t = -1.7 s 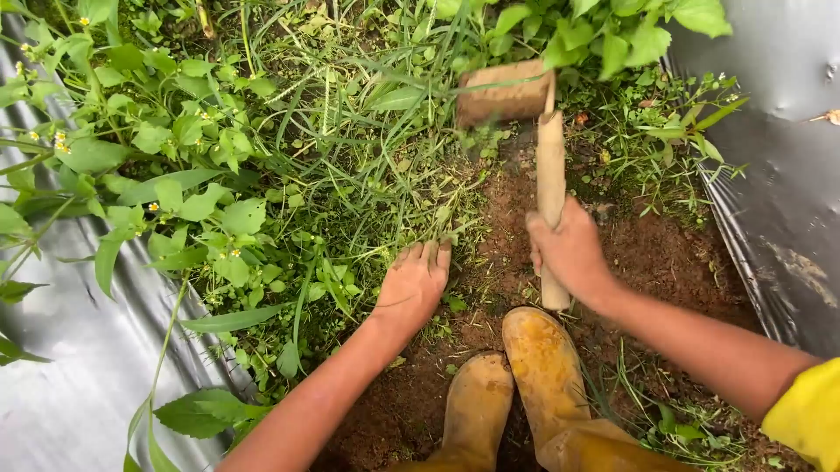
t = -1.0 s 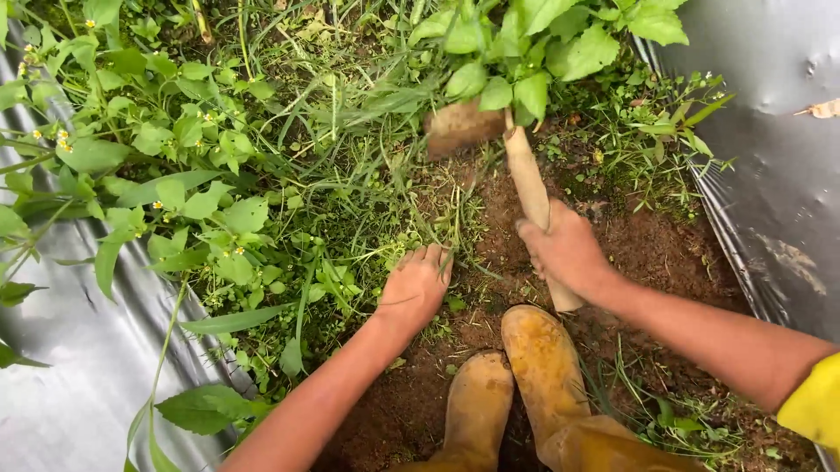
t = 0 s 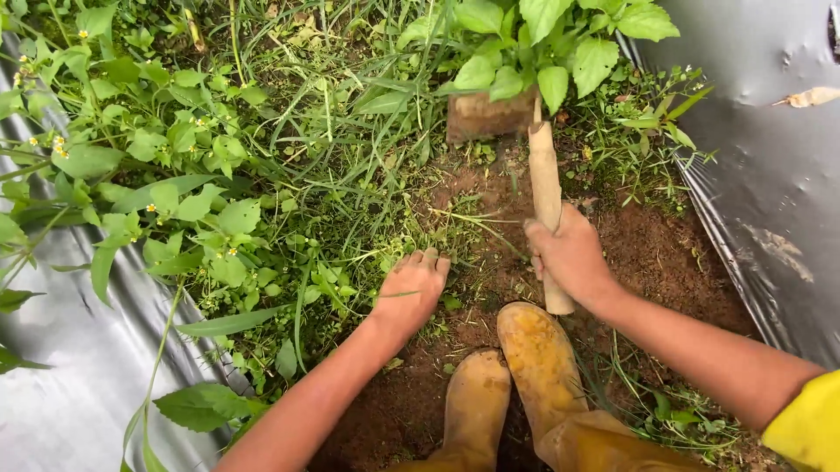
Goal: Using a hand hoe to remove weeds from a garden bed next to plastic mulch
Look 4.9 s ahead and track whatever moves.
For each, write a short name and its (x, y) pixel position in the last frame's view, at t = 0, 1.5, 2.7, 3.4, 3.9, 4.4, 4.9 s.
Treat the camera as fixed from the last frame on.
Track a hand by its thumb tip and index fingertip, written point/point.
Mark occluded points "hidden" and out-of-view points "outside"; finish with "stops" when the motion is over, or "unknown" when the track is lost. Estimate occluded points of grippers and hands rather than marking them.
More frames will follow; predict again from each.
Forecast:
hand hoe with wooden handle: (542, 160) (510, 245) (539, 175) (489, 243) (496, 199) (500, 178) (500, 194)
left hand: (433, 276)/(438, 273) (423, 290)/(444, 278) (420, 302)/(425, 303) (414, 318)/(426, 312) stops
right hand: (531, 227)/(532, 225) (526, 306)/(528, 302) (522, 244)/(523, 240) (498, 306)/(518, 288) (487, 264)/(493, 261) (491, 251)/(501, 241) (498, 265)/(505, 248)

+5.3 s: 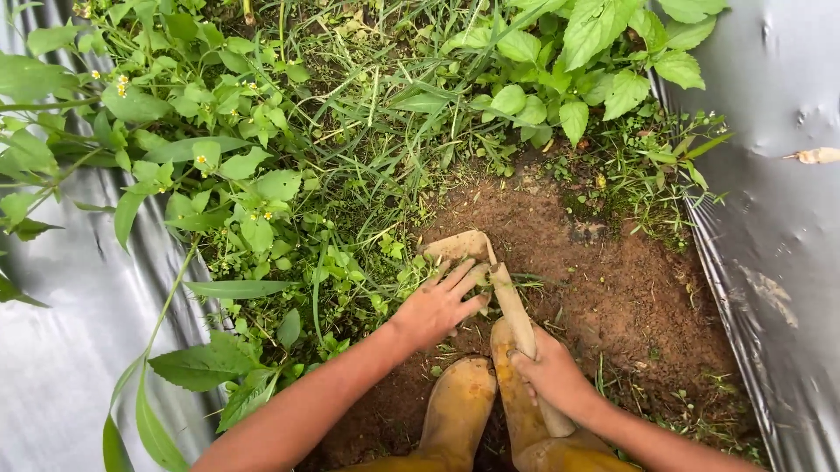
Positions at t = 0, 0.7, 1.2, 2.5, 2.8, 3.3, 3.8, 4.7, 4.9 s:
hand hoe with wooden handle: (505, 291) (521, 284) (506, 295) (526, 310) (562, 292) (585, 280) (517, 205) (487, 212) (450, 294)
left hand: (444, 318)/(490, 299) (408, 338)/(442, 333) (377, 403)/(405, 374) (453, 338)/(422, 350) (469, 341)/(452, 333) (389, 319)/(431, 323) (381, 353)/(380, 362) (399, 344)/(386, 356) (385, 339)/(393, 349)
right hand: (515, 357)/(513, 335) (525, 354)/(528, 341) (521, 365)/(520, 351) (552, 381)/(562, 338) (578, 366)/(584, 360) (586, 352)/(592, 340) (505, 281)/(511, 269) (476, 281)/(480, 271) (470, 362)/(473, 356)

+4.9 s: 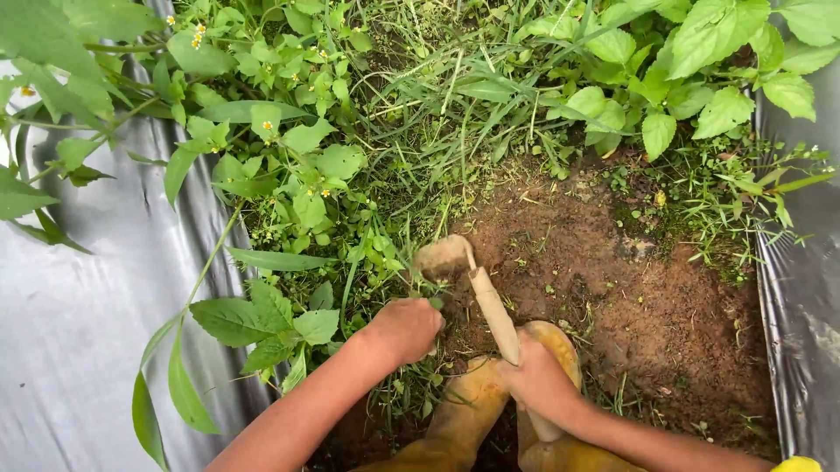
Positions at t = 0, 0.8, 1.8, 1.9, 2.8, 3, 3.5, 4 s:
hand hoe with wooden handle: (486, 295) (500, 297) (566, 231) (556, 257) (515, 251) (500, 345) (517, 329) (566, 111)
left hand: (413, 330)/(419, 341) (417, 313)/(421, 326) (405, 343)/(440, 343) (416, 358)/(431, 359) (387, 414)/(409, 400) (392, 420)/(414, 403) (405, 387)/(427, 383) (410, 220)/(433, 183)
right hand: (499, 367)/(502, 361) (519, 368)/(515, 355) (573, 311)/(598, 280) (572, 343)/(595, 308) (529, 328)/(536, 295) (548, 412)/(550, 392) (556, 397)/(553, 372) (539, 194)/(541, 180)

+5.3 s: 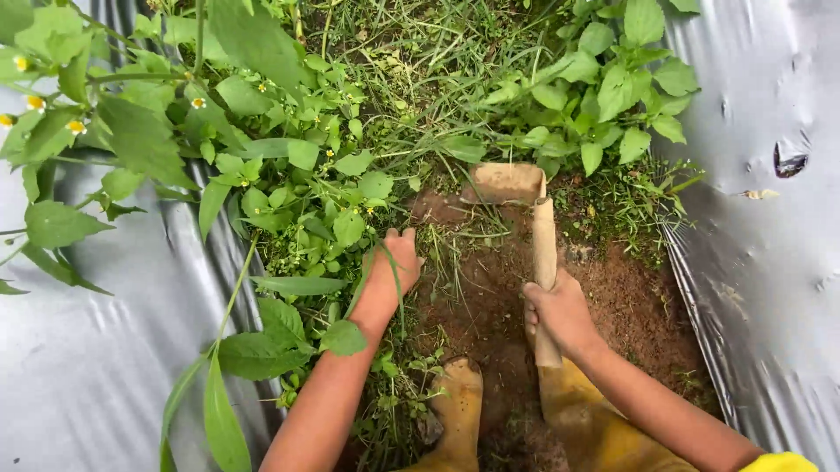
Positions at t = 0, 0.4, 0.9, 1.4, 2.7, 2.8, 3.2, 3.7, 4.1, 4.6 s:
hand hoe with wooden handle: (543, 229) (489, 229) (482, 225) (491, 223) (550, 243) (538, 219) (455, 119) (440, 148) (444, 103) (454, 101)
left hand: (419, 258)/(409, 240) (425, 261)/(416, 251) (404, 293)/(410, 302) (422, 310)/(414, 329) (343, 218)/(359, 196) (318, 220)/(326, 206) (306, 227)/(313, 222) (307, 266)/(312, 264) (322, 286)/(326, 287) (347, 281)/(353, 284)
right hand: (524, 289)/(524, 286) (503, 283)/(503, 281) (511, 270)/(509, 263) (533, 267)/(529, 262) (588, 290)/(590, 288) (567, 269)/(569, 269) (450, 179)/(452, 178) (442, 199)/(443, 192) (434, 176)/(435, 169) (433, 173)/(435, 162)

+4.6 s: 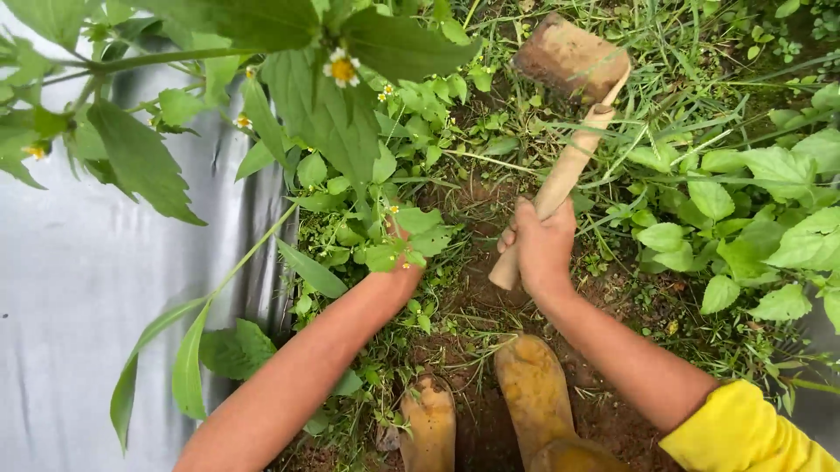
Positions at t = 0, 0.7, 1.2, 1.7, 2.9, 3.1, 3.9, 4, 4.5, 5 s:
hand hoe with wooden handle: (579, 149) (460, 282) (488, 274) (475, 284) (492, 239) (447, 341) (590, 200) (548, 247) (514, 310) (497, 289)
left hand: (377, 261)/(380, 267) (379, 288)/(376, 289) (385, 304)/(380, 299) (391, 331)/(385, 325) (375, 378)/(366, 380) (377, 382)/(373, 374) (413, 372)/(419, 359) (409, 362)/(410, 365) (357, 428)/(352, 420) outside/(374, 439)
right hand: (510, 219)/(519, 205) (458, 343)/(461, 330) (478, 334)/(482, 319) (474, 349)/(475, 335) (481, 325)/(486, 311) (480, 407)/(480, 393) (543, 291)/(549, 276) (531, 326)/(536, 308) (520, 379)/(527, 353) (507, 363)/(510, 351)

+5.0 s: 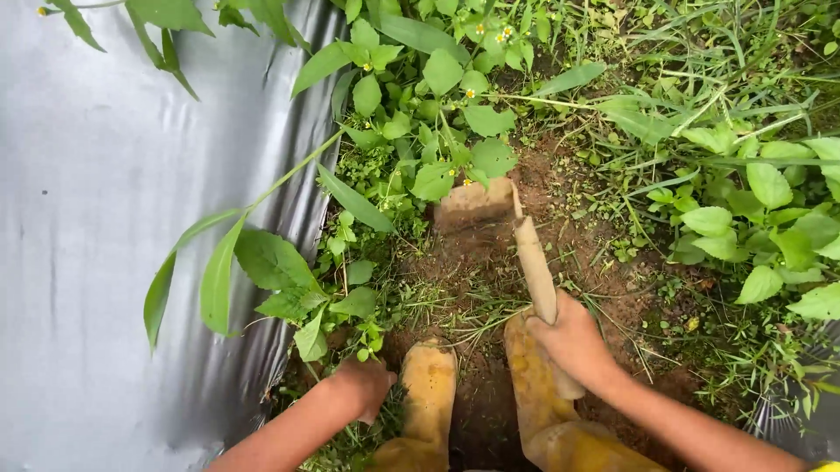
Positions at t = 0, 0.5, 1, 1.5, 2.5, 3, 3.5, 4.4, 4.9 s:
hand hoe with wooden handle: (530, 249) (538, 204) (539, 237) (664, 208) (576, 185) (464, 232) (466, 324) (442, 249) (452, 246)
left hand: (364, 416)/(383, 381) (372, 355)/(369, 358) (405, 365)/(408, 364) (466, 321)/(503, 293) (429, 270)/(438, 250) (393, 206)/(403, 179) (376, 229)/(380, 212) (348, 289)/(345, 279) (345, 330)/(339, 322)
right hand: (531, 322)/(534, 312) (528, 292)/(532, 280) (541, 323)/(545, 308) (631, 290)/(637, 280) (563, 257)/(563, 257) (446, 284)/(450, 277) (440, 302)/(442, 299) (436, 316)/(440, 309) (444, 309)/(449, 306)

